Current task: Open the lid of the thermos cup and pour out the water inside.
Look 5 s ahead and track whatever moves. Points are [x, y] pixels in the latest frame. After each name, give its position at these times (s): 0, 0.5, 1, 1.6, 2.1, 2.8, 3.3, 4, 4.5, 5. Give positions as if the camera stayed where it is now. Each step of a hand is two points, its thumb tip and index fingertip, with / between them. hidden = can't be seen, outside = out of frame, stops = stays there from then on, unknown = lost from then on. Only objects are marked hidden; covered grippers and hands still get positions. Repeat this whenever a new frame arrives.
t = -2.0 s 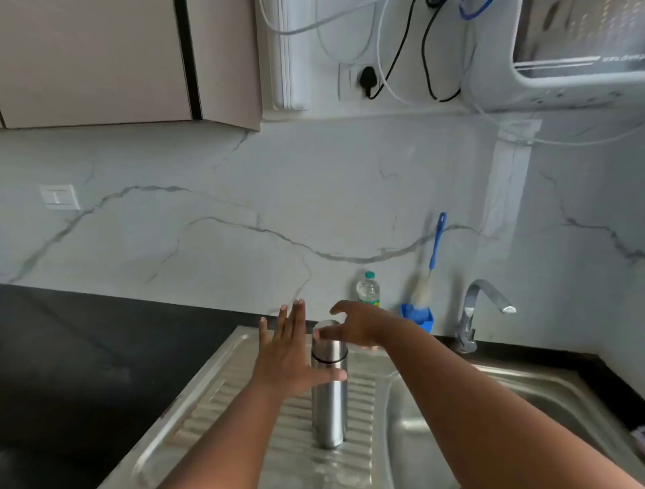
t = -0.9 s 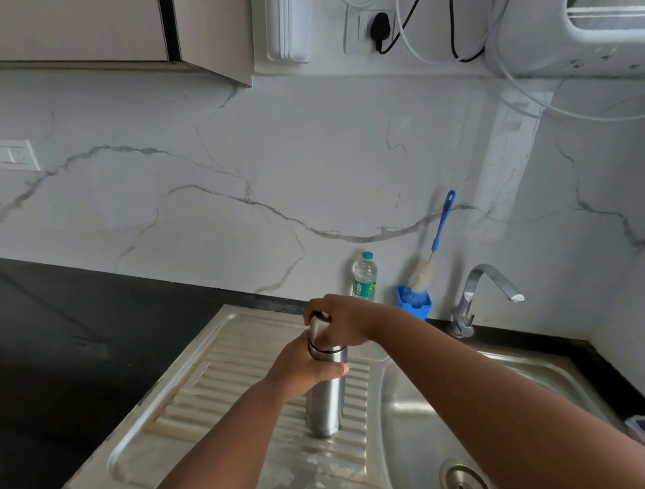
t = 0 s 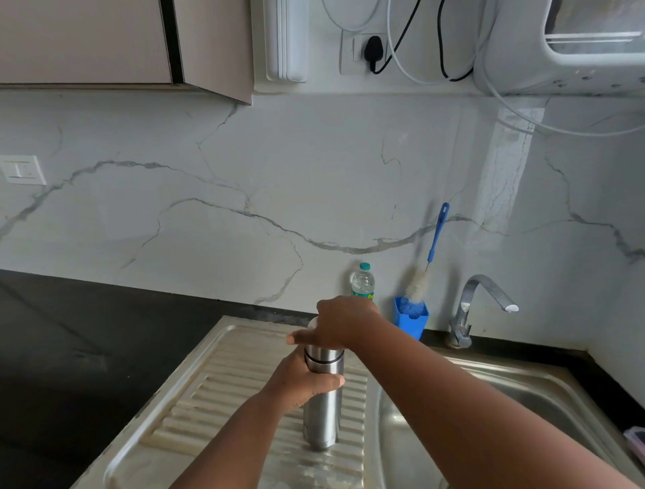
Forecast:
stainless steel thermos body: [322, 405] [322, 404] [321, 405] [323, 397] [297, 381] [277, 381] [273, 385] [264, 389] [265, 388] [273, 388]
steel cup lid with black lining: [324, 345] [324, 341] [324, 341] [356, 296] [333, 357] [320, 393] stops
black thermos stopper: hidden hidden hidden [279, 322] [279, 322] [279, 322] [279, 322] [256, 325] [259, 323] [267, 324]
left hand: [341, 381]/[332, 356] [341, 381]/[333, 356] [340, 383]/[333, 358] [342, 380]/[331, 351] [315, 360]/[295, 337] [294, 362]/[274, 342] [292, 367]/[273, 346] stops
right hand: [288, 337]/[328, 320] [296, 340]/[332, 324] [318, 343]/[302, 324] [356, 293]/[348, 286] [328, 365]/[336, 355] [317, 414]/[321, 389] [304, 359]/[304, 339] [249, 334]/[273, 327] [255, 332]/[274, 326] [246, 330]/[275, 314]

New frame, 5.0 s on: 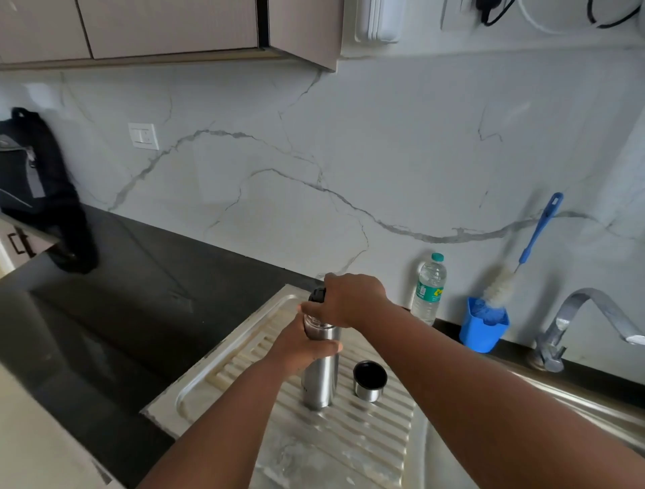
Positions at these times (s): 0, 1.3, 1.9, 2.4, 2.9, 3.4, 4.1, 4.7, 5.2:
stainless steel thermos body: [321, 364] [277, 336] [273, 331] [273, 332] [277, 338] [275, 340] [280, 335] [272, 326] [267, 327]
black thermos stopper: [321, 300] [281, 266] [281, 264] [281, 267] [286, 271] [285, 278] [309, 267] [317, 381] [311, 386]
left hand: [340, 351]/[328, 318] [301, 316]/[302, 296] [296, 316]/[302, 292] [297, 319]/[303, 293] [300, 322]/[304, 292] [299, 325]/[303, 299] [305, 323]/[302, 299] [294, 317]/[287, 297] [287, 318]/[280, 297]
right hand: [301, 303]/[331, 292] [275, 261]/[302, 269] [273, 269]/[289, 263] [270, 270]/[302, 264] [274, 277]/[303, 275] [280, 290]/[287, 279] [308, 272]/[308, 255] [316, 390]/[308, 369] [310, 392]/[308, 364]

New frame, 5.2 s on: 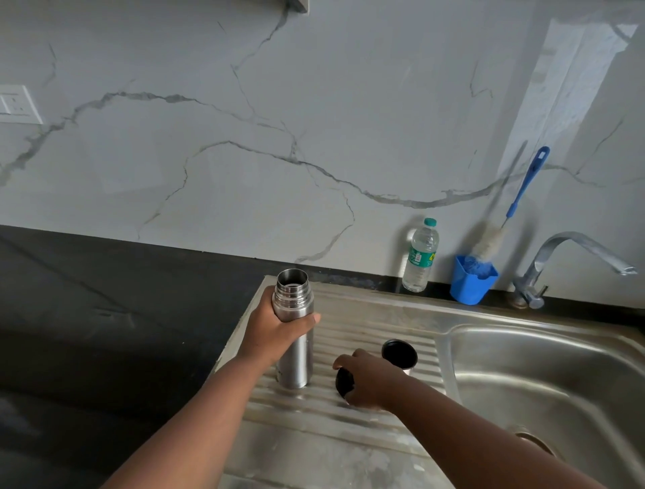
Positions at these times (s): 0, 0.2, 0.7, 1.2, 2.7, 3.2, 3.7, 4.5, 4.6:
stainless steel thermos body: [293, 335] [293, 334] [297, 334] [424, 298] [609, 405] [583, 405] [567, 412] stops
left hand: [317, 319]/[296, 297] [319, 329]/[293, 302] [326, 337]/[295, 314] [466, 305]/[424, 274] [644, 428]/[600, 385] [620, 433]/[573, 383] [598, 439]/[556, 385] [596, 442]/[556, 391] [593, 441]/[557, 390]
right hand: [349, 391]/[334, 361] [352, 396]/[336, 354] [359, 375]/[350, 334] [473, 375]/[467, 330] outside outside outside outside outside

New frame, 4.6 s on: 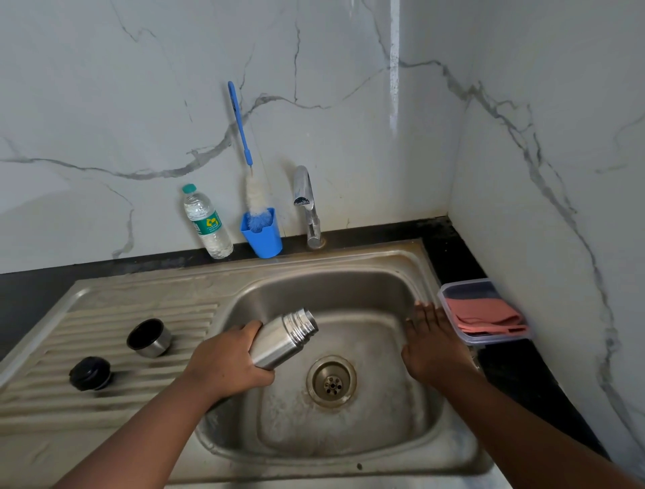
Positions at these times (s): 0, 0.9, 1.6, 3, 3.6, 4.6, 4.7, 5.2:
stainless steel thermos body: [263, 351] [250, 349] [238, 362] [245, 373] [241, 374] stops
left hand: [275, 373]/[266, 332] [265, 371]/[251, 333] [250, 385]/[237, 346] [256, 398]/[243, 361] [253, 398]/[239, 362] [251, 396]/[239, 357] stops

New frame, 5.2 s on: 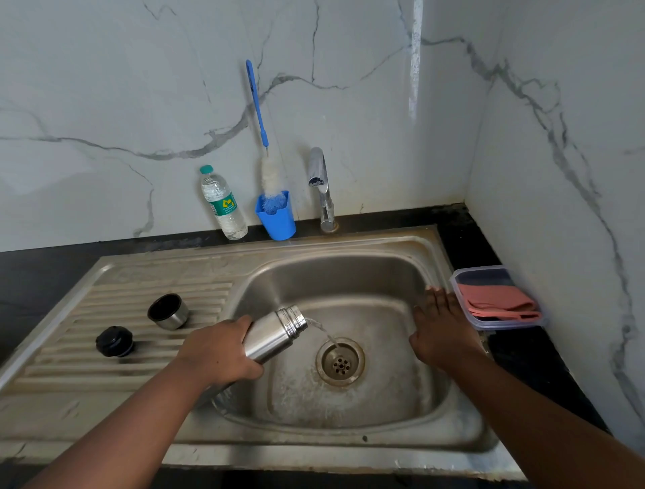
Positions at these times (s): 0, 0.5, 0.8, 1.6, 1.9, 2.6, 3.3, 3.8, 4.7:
right hand: [423, 341]/[437, 336] [418, 329]/[422, 304] [419, 334]/[426, 313] [418, 329]/[422, 301] [420, 338]/[434, 331] stops

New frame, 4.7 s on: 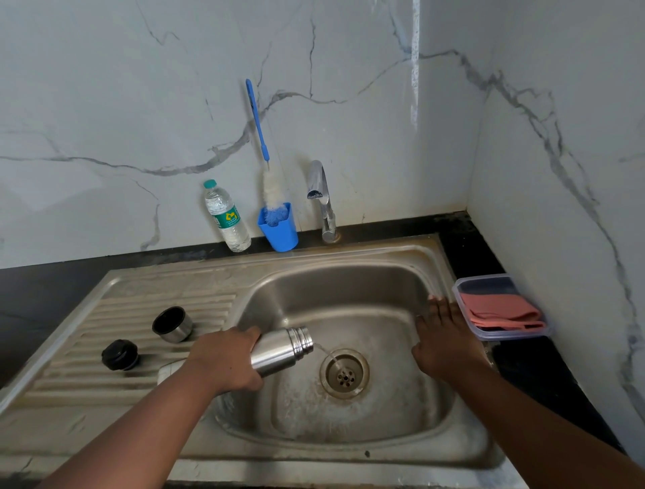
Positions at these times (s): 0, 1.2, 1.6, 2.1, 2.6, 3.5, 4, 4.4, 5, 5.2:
stainless steel thermos body: [242, 359] [253, 335] [252, 330] [226, 344] [148, 354] outside outside outside outside outside
left hand: [260, 380]/[257, 339] [257, 343]/[278, 317] [257, 333]/[282, 305] [225, 376]/[256, 323] [154, 401]/[181, 350] outside [6, 323]/[9, 292] [20, 324]/outside outside [64, 283]/[69, 247]
right hand: [425, 351]/[439, 342] [425, 352]/[439, 343] [426, 352]/[440, 344] [427, 353]/[441, 346] [175, 396]/[190, 316] outside/[25, 322] [52, 366]/[70, 327] [41, 370]/[67, 327] [97, 302]/[137, 249] [164, 275]/[188, 230]

